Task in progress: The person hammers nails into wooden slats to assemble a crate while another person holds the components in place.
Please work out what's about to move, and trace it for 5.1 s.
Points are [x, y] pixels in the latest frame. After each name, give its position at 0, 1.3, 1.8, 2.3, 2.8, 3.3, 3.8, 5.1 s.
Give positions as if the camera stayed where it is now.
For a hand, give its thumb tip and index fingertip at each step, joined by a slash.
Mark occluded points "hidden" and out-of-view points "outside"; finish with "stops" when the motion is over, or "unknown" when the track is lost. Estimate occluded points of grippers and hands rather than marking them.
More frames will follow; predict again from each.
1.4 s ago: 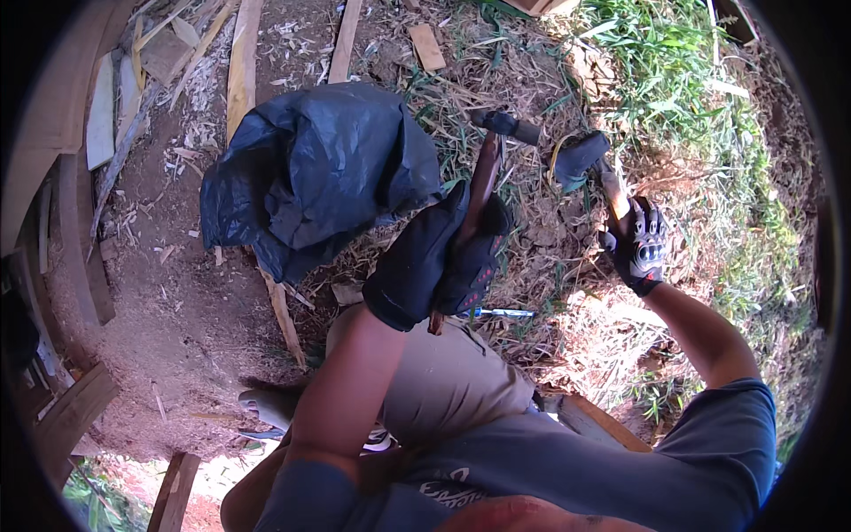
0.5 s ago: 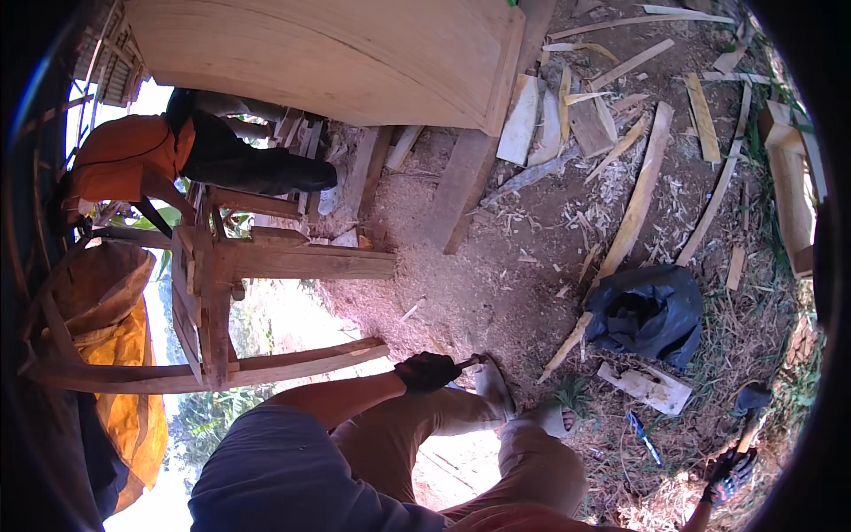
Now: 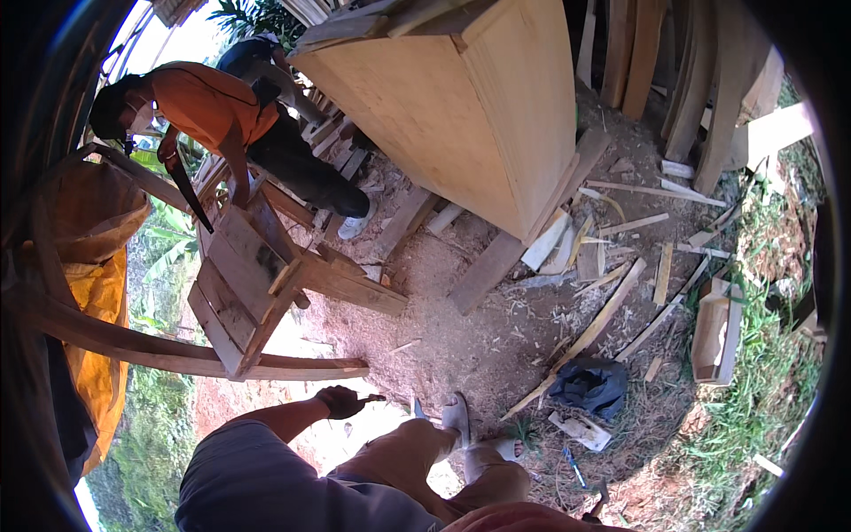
claw hammer with reddish wooden handle: [364, 400] [318, 327] [339, 412] [304, 400] [257, 241] [306, 72] outside [543, 402]
hatchet with wooden handle: [597, 507] outside outside outside hidden hidden hidden hidden
left hand: [364, 405]/[350, 407] [324, 336]/[321, 349] [343, 417]/[341, 427] [312, 404]/[311, 419] [260, 244]/[276, 238] [310, 73]/[334, 62] [343, 134]/[350, 137] [515, 73]/[519, 65]
right hand: [593, 485]/[595, 490] outside/[575, 7] outside outside [361, 17]/[359, 28] [299, 95]/[297, 111] [404, 0]/outside [540, 415]/[544, 419]

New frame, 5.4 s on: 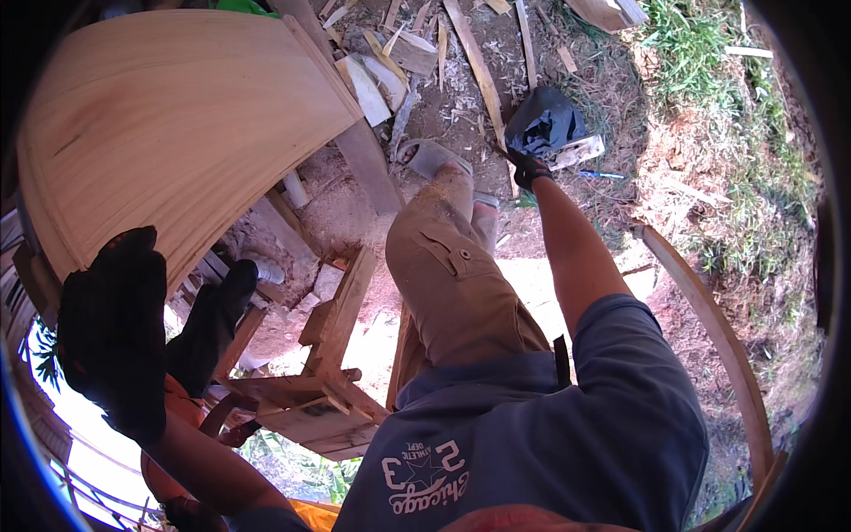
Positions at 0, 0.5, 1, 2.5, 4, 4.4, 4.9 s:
claw hammer with reddish wooden handle: [509, 157] [521, 123] [622, 96] hidden hidden hidden hidden
black plastic bag: [544, 126] [544, 126] [536, 152] hidden [49, 286] [75, 244] [76, 252]
left hand: [155, 262]/[139, 243] [126, 307]/[103, 287] [164, 209]/[140, 210] [449, 390]/[449, 388] [46, 367]/[43, 361] [98, 313]/[102, 314] [74, 283]/[75, 278]
right hand: [514, 166]/[500, 148] [502, 134]/[507, 137] [593, 140]/[596, 135] unknown

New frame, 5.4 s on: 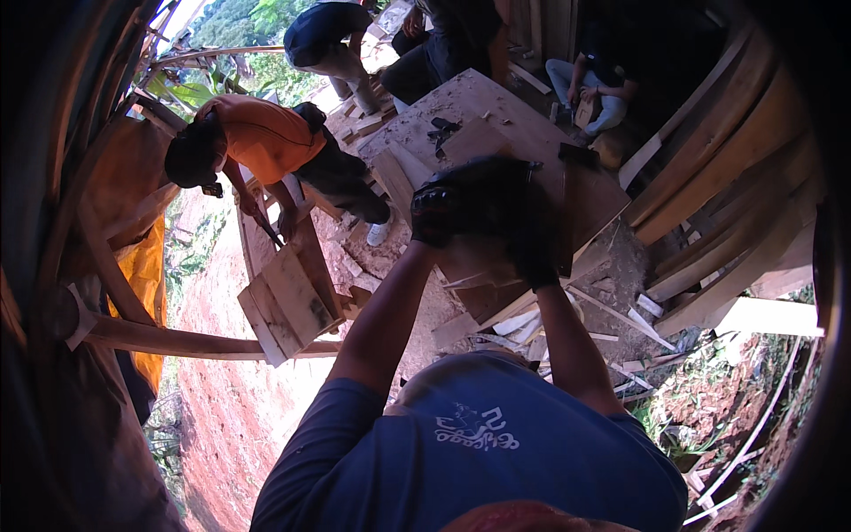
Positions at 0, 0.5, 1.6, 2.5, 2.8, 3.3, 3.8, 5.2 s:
claw hammer with reddish wooden handle: hidden hidden hidden [467, 337] [473, 321] [366, 269] [324, 293] [318, 298]
left hand: [459, 199]/[457, 189] [453, 190]/[458, 187] [412, 402]/[410, 394] [306, 431]/[310, 423] [292, 425]/[295, 418] [270, 330]/[272, 324] [273, 325]/[273, 319] [274, 264]/[276, 260]
right hand: [515, 215]/[526, 196] [518, 208]/[533, 187] [530, 203]/[552, 181] [475, 356]/[475, 352] [484, 348]/[480, 340] [369, 280]/[371, 280] [335, 303]/[330, 295] [329, 296]/[322, 287]

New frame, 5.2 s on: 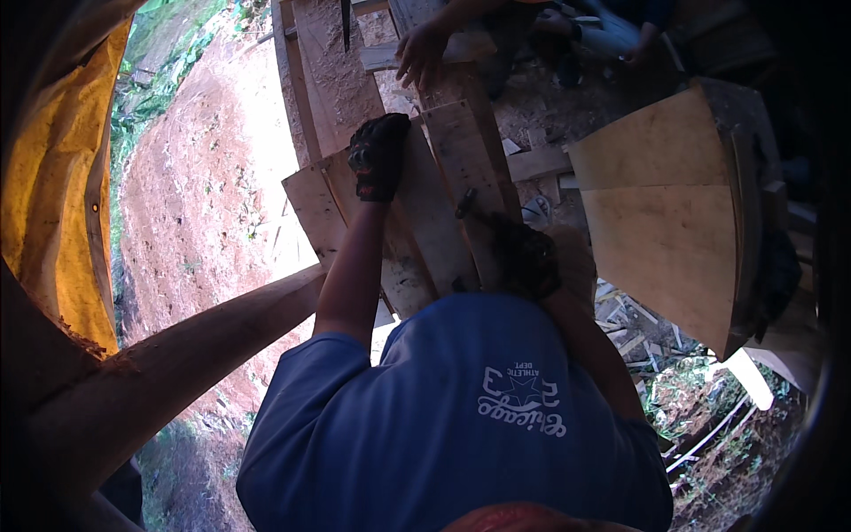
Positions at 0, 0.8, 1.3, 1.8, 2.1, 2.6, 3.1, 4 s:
claw hammer with reddish wooden handle: [489, 223] [488, 218] [454, 147] [449, 135] [450, 143] [450, 144] [446, 139] [481, 166]
left hand: [399, 129]/[402, 122] [411, 127]/[414, 120] [415, 127]/[418, 120] [420, 126]/[420, 124] [418, 126]/[419, 122] [417, 126]/[418, 124] [420, 127]/[419, 123] [423, 144]/[405, 112]
right hand: [513, 227]/[515, 211] [502, 240]/[496, 215] [468, 181]/[466, 169] [458, 166]/[459, 163] [457, 167]/[460, 164] [455, 171]/[459, 169] [458, 166]/[458, 159] [487, 194]/[489, 185]

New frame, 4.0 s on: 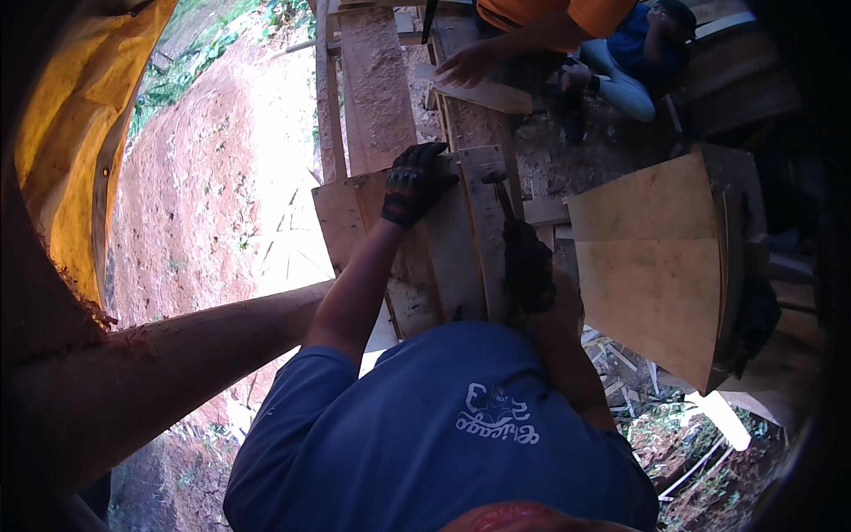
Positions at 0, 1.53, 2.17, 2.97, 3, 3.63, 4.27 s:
left hand: [454, 179]/[443, 146] [454, 176]/[439, 153] [415, 140]/[416, 155] [408, 137]/[417, 157] [408, 137]/[417, 157] [444, 170]/[442, 147] [445, 161]/[450, 154]

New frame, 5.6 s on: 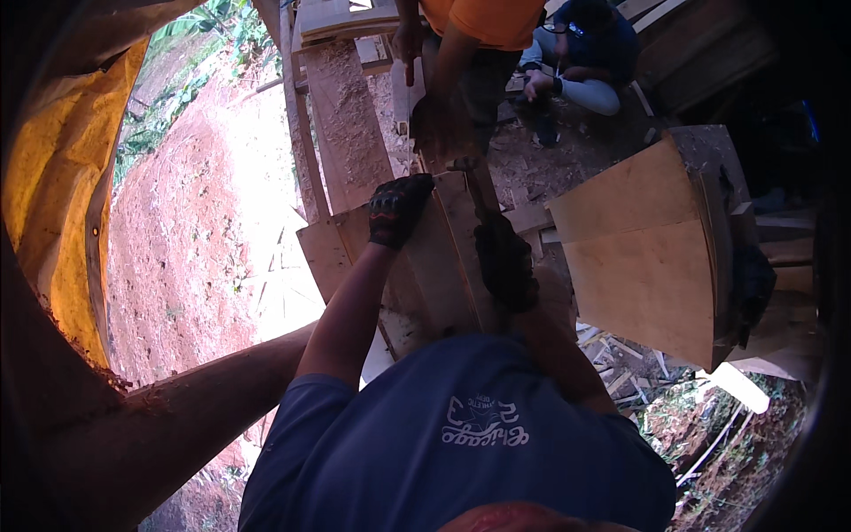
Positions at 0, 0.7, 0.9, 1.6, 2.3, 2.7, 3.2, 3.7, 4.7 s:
claw hammer with reddish wooden handle: [479, 202] [464, 205] [457, 202] [454, 208] [466, 214] [458, 212] [465, 207] [458, 212] [478, 242]
left hand: [424, 190]/[426, 182] [425, 189]/[428, 181] [429, 188]/[429, 180] [427, 188]/[427, 183] [428, 188]/[428, 181] [432, 186]/[426, 178] [435, 202]/[418, 178] [436, 200]/[422, 176] [434, 231]/[430, 220]
right hand: [477, 233]/[481, 214] [471, 237]/[472, 225] [470, 234]/[473, 223] [469, 236]/[472, 228] [473, 240]/[475, 234] [474, 237]/[472, 230] [470, 239]/[470, 230] [473, 240]/[472, 233] [490, 275]/[488, 286]

